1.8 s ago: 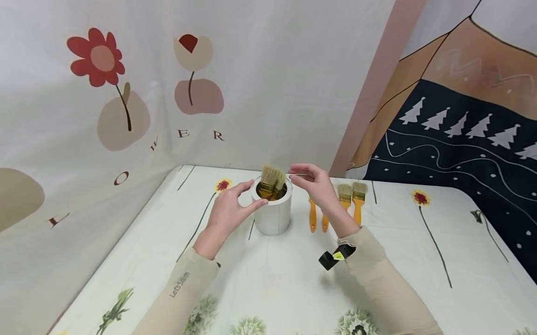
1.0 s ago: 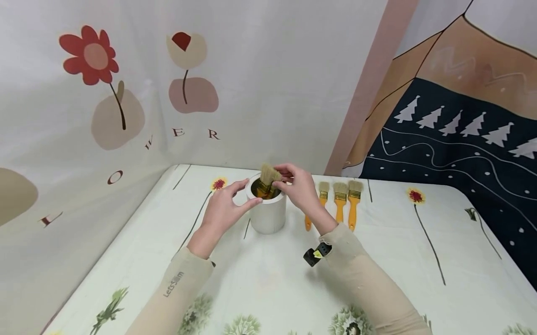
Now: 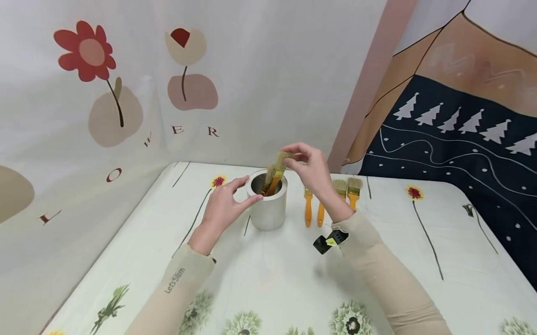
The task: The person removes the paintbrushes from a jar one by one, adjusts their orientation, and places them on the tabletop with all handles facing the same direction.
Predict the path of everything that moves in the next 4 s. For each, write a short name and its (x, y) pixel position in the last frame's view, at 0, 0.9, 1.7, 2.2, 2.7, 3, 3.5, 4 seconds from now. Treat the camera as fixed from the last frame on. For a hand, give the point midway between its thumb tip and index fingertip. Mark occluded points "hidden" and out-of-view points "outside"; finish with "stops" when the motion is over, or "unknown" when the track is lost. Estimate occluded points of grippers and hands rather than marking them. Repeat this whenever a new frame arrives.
narrow paintbrush with orange handle: (276, 176) (322, 148) (363, 157) (372, 169) (377, 179) (377, 188) (374, 196) (371, 200)
right hand: (276, 156) (333, 122) (375, 135) (384, 147) (387, 156) (386, 161) (380, 168) (374, 174)

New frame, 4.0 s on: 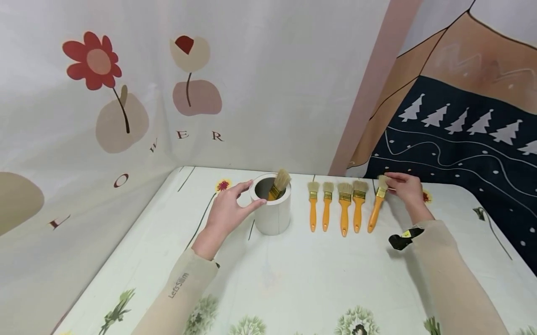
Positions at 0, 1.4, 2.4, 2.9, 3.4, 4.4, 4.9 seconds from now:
narrow paintbrush with orange handle: (378, 203) (372, 206) (372, 213) stops
right hand: (380, 176) (372, 183) (380, 178) (378, 181) (370, 183) (353, 187) (342, 185)

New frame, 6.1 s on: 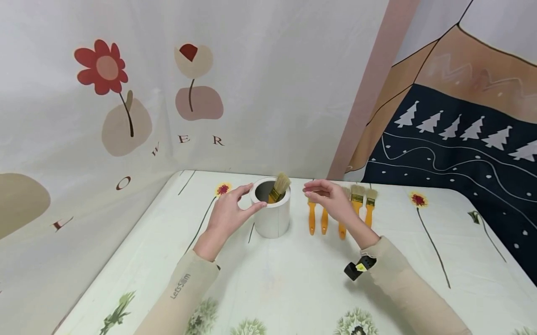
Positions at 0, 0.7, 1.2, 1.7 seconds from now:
right hand: (299, 190) (280, 186) (278, 177) unknown

